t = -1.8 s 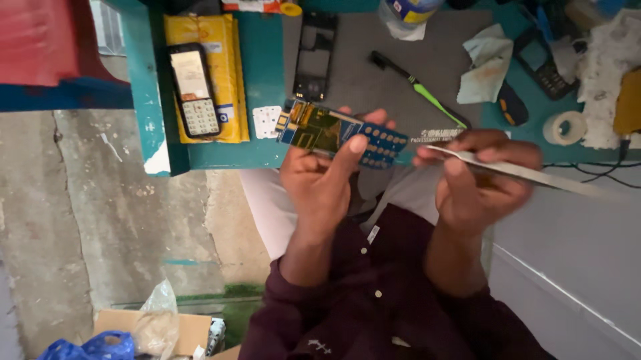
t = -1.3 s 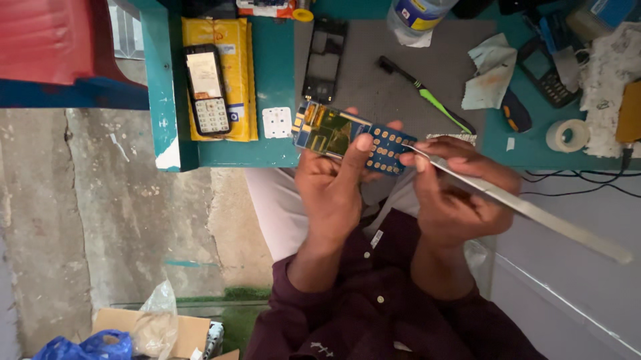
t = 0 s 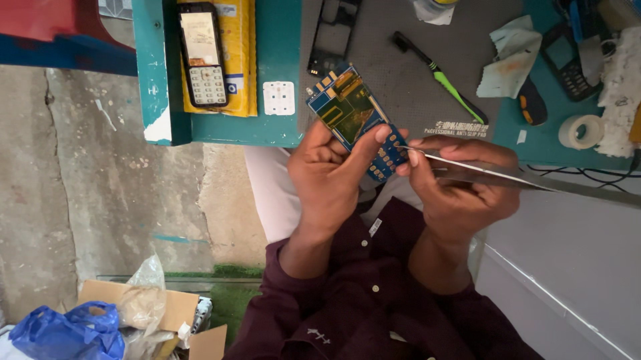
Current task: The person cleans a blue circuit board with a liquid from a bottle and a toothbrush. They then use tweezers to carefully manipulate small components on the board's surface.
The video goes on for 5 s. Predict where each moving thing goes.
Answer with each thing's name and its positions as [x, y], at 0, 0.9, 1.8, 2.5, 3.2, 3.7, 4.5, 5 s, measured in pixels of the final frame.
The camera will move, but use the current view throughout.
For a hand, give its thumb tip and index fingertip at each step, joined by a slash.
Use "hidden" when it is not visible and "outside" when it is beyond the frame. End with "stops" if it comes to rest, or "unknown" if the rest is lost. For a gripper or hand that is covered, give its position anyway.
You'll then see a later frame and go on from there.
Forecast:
long metal tweezers: [516, 179] [513, 169] [512, 170] [508, 169] [506, 164] stops
right hand: [417, 146]/[453, 142] [411, 143]/[445, 139] stops

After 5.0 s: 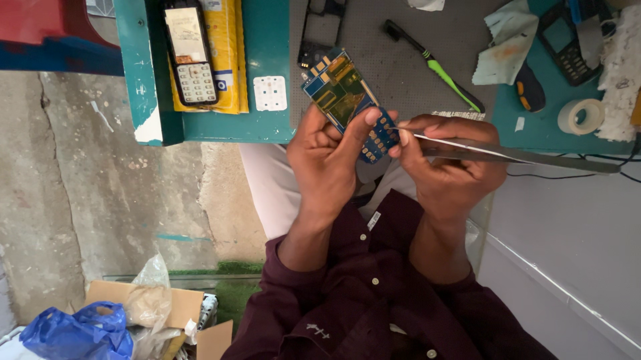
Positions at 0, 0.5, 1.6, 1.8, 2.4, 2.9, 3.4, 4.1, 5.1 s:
blue circuit board: [351, 104] [351, 103] [368, 71] [366, 69] [366, 70] [366, 66] [364, 65] [366, 66] [358, 67]
long metal tweezers: [503, 153] [504, 152] [471, 94] [463, 98] [456, 104] [455, 99] [448, 90] [447, 91] [463, 95]
left hand: [370, 115]/[364, 100] [370, 115]/[365, 100] [382, 81]/[368, 59] [381, 83]/[368, 61] [381, 85]/[372, 65] [381, 81]/[369, 58] [379, 77]/[366, 49] [381, 76]/[371, 55] [372, 78]/[357, 47]
right hand: [404, 130]/[439, 125] [405, 127]/[439, 123] [410, 94]/[434, 85] [402, 97]/[425, 89] [397, 95]/[415, 89] [399, 94]/[417, 86] [395, 90]/[408, 84] [399, 88]/[411, 79] [407, 93]/[423, 85]

